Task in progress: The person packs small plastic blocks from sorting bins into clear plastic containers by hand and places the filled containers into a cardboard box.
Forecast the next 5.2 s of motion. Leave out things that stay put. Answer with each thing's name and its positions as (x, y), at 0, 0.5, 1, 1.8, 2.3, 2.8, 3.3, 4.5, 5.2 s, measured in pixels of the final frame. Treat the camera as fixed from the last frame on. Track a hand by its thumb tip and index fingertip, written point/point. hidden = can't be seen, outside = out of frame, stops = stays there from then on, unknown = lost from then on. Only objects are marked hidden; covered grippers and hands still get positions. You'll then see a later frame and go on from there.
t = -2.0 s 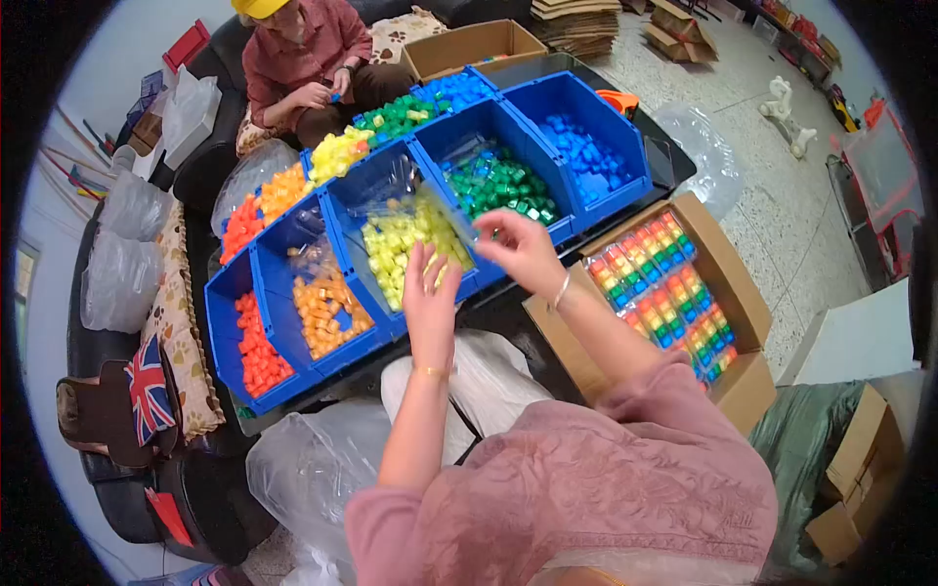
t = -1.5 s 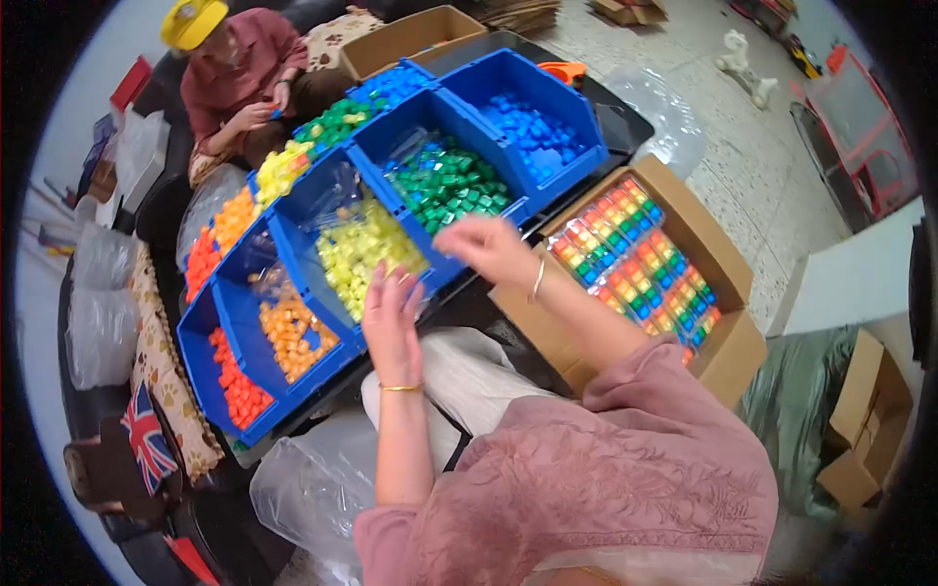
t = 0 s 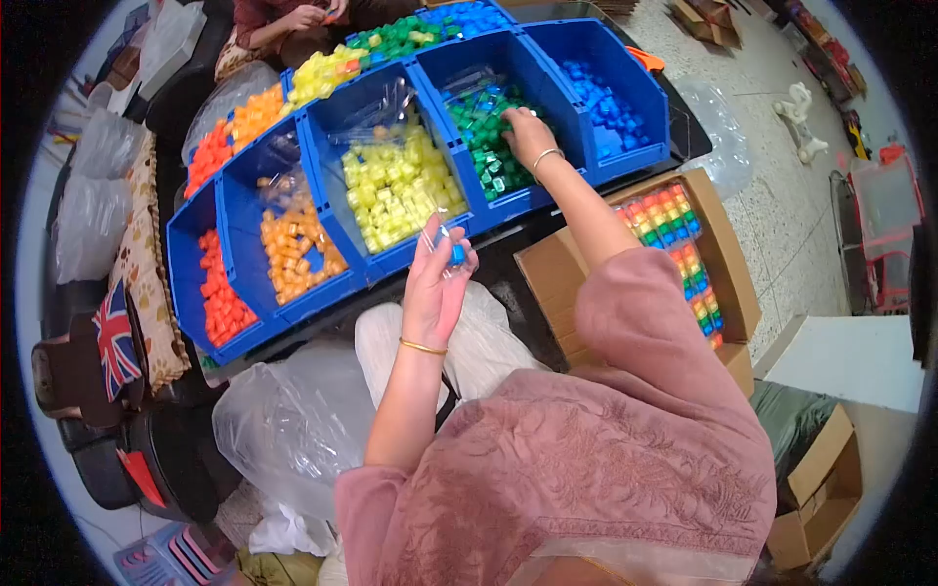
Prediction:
clear plastic container: (447, 239) (434, 256) (388, 278) (314, 339) (281, 354) (264, 380) (270, 368) (251, 382) (260, 376)
clear plastic container: hidden hidden hidden hidden hidden hidden hidden (231, 382) (254, 367)
small blue block: (457, 255) (428, 275) (401, 295) (334, 354) (300, 370) (282, 393) (285, 380) (268, 380) (281, 384)
small green block: hidden (429, 234) (394, 280) (323, 345) (289, 361) (271, 387) (274, 373) (258, 382) (270, 380)
small yellow block: hidden hidden hidden (314, 335) (281, 352) (263, 381) (266, 365) (250, 384) (260, 376)
small orange block: hidden hidden hidden hidden (252, 317) (253, 373) (257, 358) hidden hidden
left hand: (442, 240)/(437, 217) (455, 256)/(435, 229) (379, 276)/(387, 255) (305, 332)/(307, 316) (257, 353)/(274, 331) (246, 377)/(249, 360) (239, 352)/(247, 337) (229, 375)/(231, 359) (237, 367)/(244, 342)
right hand: (507, 134)/(507, 120) (442, 241)/(439, 228) (396, 171)/(400, 167) (285, 257)/(283, 251) (257, 309)/(257, 300) (241, 309)/(239, 307) (236, 347)/(238, 342) (226, 369)/(213, 365) (240, 362)/(234, 358)

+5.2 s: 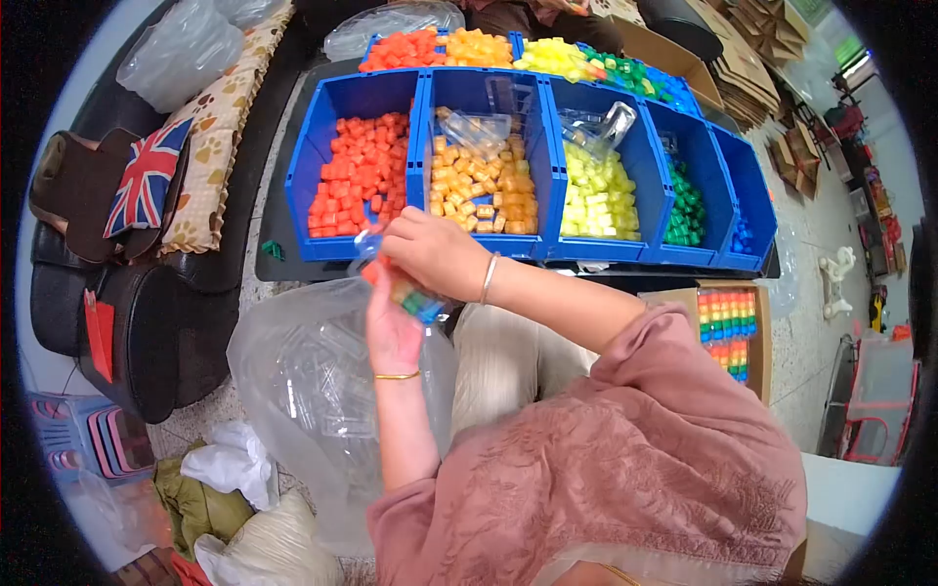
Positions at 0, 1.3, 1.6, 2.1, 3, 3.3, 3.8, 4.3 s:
clear plastic container: (402, 292) (451, 291) (480, 274) (573, 274) (641, 276) (660, 276) (648, 264) (653, 261)
clear plastic container: (399, 278) (459, 275) (485, 259) (584, 262) (652, 266) (669, 268) (659, 251) (664, 249)
small blue block: (428, 312) (481, 314) (502, 300) (588, 303) (649, 303) (666, 303) (659, 291) hidden
small green block: (413, 302) (467, 301) (491, 287) (581, 289) (645, 289) (662, 290) (653, 279) hidden
small yellow block: (402, 292) (454, 290) hidden hidden hidden hidden hidden hidden
left hand: (379, 267)/(398, 245) (437, 262)/(459, 250) (464, 249)/(484, 235) (577, 249)/(585, 239) unknown
right hand: (397, 262)/(390, 254) (505, 173)/(495, 163) (511, 250)/(516, 237) (688, 197)/(694, 193) (692, 285)/(695, 277) (718, 261)/(719, 252) (747, 227)/(749, 224) (681, 264)/(685, 260)

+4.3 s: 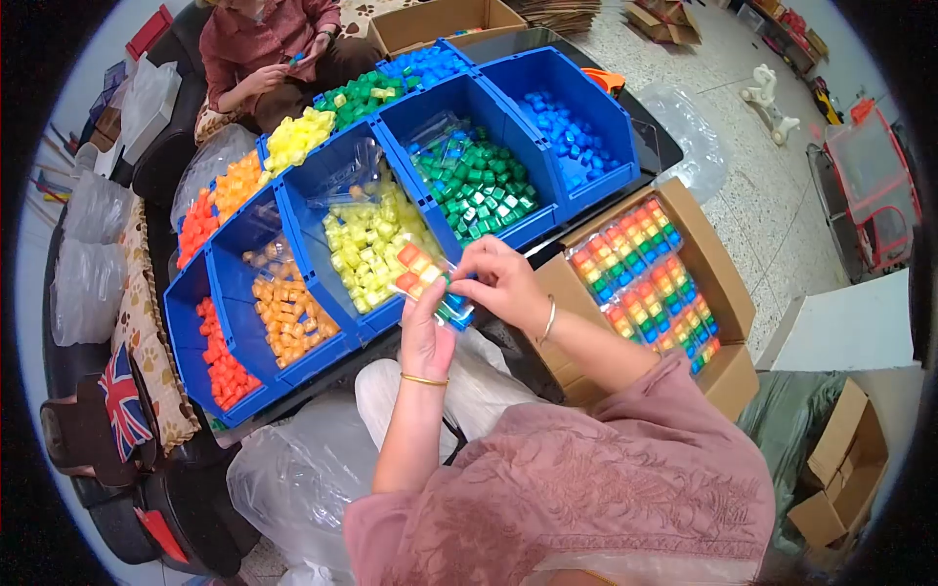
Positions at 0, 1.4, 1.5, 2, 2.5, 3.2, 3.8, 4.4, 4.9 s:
clear plastic container: (429, 303) (413, 320) (411, 321) (428, 310) (422, 318) (384, 338) (340, 372) (301, 419) (282, 435)
clear plastic container: (437, 281) (418, 304) (416, 304) (431, 293) (425, 300) (382, 318) (335, 355) (293, 407) (275, 424)
clear plastic container: hidden (438, 299) (434, 300) (452, 290) (444, 297) (400, 318) (346, 352) (300, 403) (281, 420)
left hand: (438, 280)/(437, 262) (406, 297)/(415, 276) (402, 299)/(413, 279) (423, 281)/(432, 266) (416, 293)/(425, 274) (373, 316)/(385, 296) (325, 355)/(334, 334) (281, 410)/(287, 382) (269, 428)/(271, 405)
right hand: (457, 288)/(462, 279) (438, 184)/(440, 168) (447, 182)/(449, 167) (470, 223)/(468, 209) (476, 209)/(474, 207) (386, 293)/(384, 290) (327, 315)/(326, 306) (306, 321)/(298, 312) (232, 400)/(232, 394)

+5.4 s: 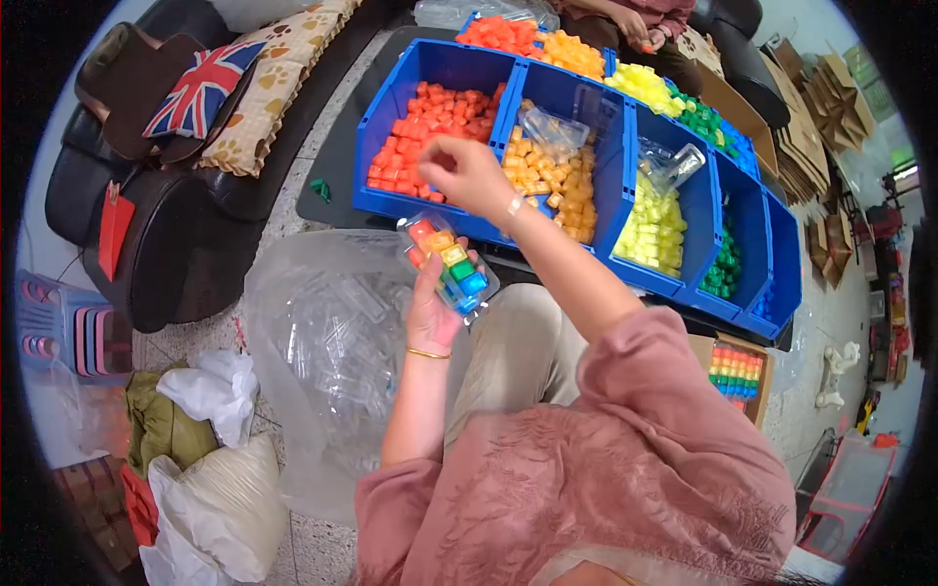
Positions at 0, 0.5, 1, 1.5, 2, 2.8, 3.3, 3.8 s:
clear plastic container: (441, 280) (538, 306) (644, 324) (728, 389) (737, 461) (740, 420) hidden hidden
clear plastic container: (444, 261) (544, 293) (648, 323) (731, 388) (740, 461) (744, 420) hidden hidden
clear plastic container: (459, 261) (552, 290) (651, 323) (734, 389) (743, 461) (746, 422) hidden hidden
clear plastic container: hidden hidden hidden hidden hidden hidden (759, 251) (729, 225)
left hand: (433, 255)/(449, 237) (539, 277)/(552, 262) (644, 310)/(652, 292) (738, 392)/(733, 361) (724, 416)/(723, 385) (718, 418)/(715, 389) (824, 484)/(841, 495) (772, 377)/(797, 375)
right hand: (422, 174)/(425, 169) (544, 245)/(539, 210) (701, 303)/(696, 292) (734, 411)/(727, 393) (742, 471)/(739, 466) (751, 434)/(742, 436) (775, 308)/(775, 305) (703, 237)/(714, 235)

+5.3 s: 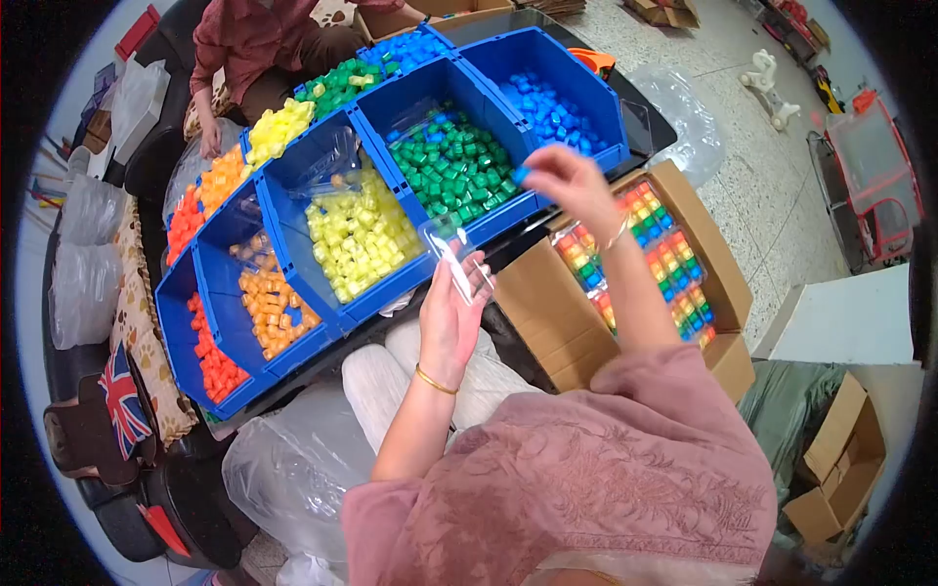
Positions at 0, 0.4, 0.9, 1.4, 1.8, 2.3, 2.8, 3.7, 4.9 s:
clear plastic container: (456, 258) (444, 269) (388, 298) (362, 332) (310, 352) (281, 386) (252, 410) (244, 431) (243, 452)
small blue block: (520, 176) (460, 291) (414, 311) (390, 338) (350, 359) (312, 389) (285, 411) (271, 432) (263, 445)
small green block: hidden hidden hidden hidden (339, 348) (302, 380) (275, 405) (261, 428) (254, 446)
small yellow block: hidden hidden hidden hidden hidden hidden (266, 399) (252, 423) (246, 447)
left hand: (443, 261)/(460, 242) (448, 272)/(442, 249) (381, 291)/(397, 269) (345, 313)/(370, 292) (322, 342)/(328, 316) (283, 373)/(287, 352) (251, 403)/(258, 382) (227, 417)/(235, 400) (227, 445)/(226, 431)
right hand: (527, 182)/(527, 169) (481, 206)/(480, 196) (479, 193)/(478, 185) (366, 324)/(368, 322) (383, 220)/(383, 219) (266, 324)/(267, 323) (234, 373)/(231, 366) (236, 419)/(229, 416) (223, 366)/(219, 360)

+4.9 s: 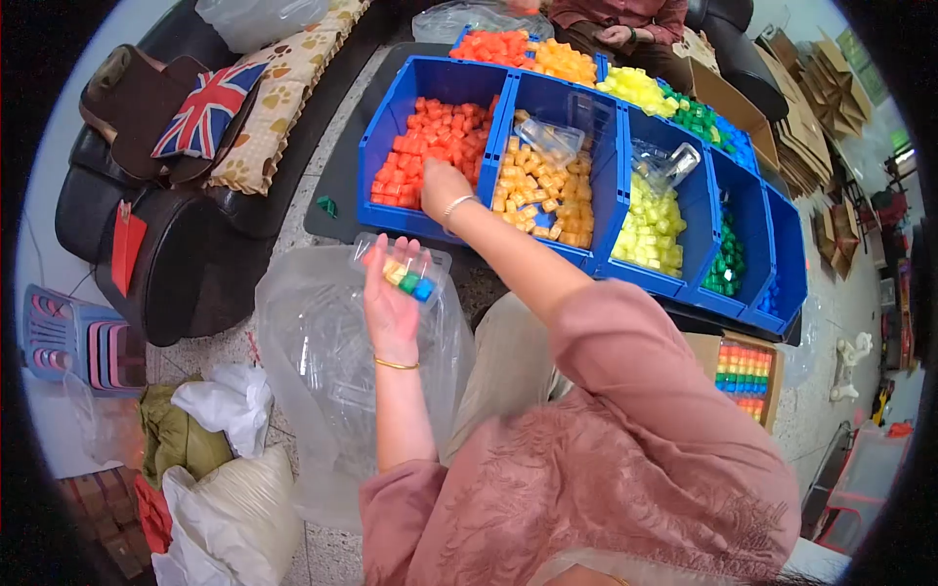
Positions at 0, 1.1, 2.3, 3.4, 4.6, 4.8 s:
clear plastic container: (402, 277) (497, 274) (511, 279) (641, 297) (689, 299) (691, 294)
clear plastic container: (403, 258) (499, 263) (518, 263) (651, 286) (699, 292) (701, 285)
small blue block: (424, 290) (514, 301) (527, 302) (643, 326) (692, 326) (694, 320)
small green block: (409, 281) (506, 288) (519, 288) (641, 311) (690, 311) (691, 306)
small yellow block: (396, 274) (497, 274) (511, 274) hidden hidden hidden
left hand: (378, 251)/(386, 238) (479, 245)/(497, 237) (499, 248)/(518, 239) (648, 273)/(654, 269) (704, 287)/(702, 282) (705, 278)/(702, 274)
right hand: (432, 182)/(429, 172) (555, 184)/(555, 177) (556, 194)/(555, 195) (718, 266)/(711, 251) (786, 293)/(787, 292) (753, 304)/(756, 292)

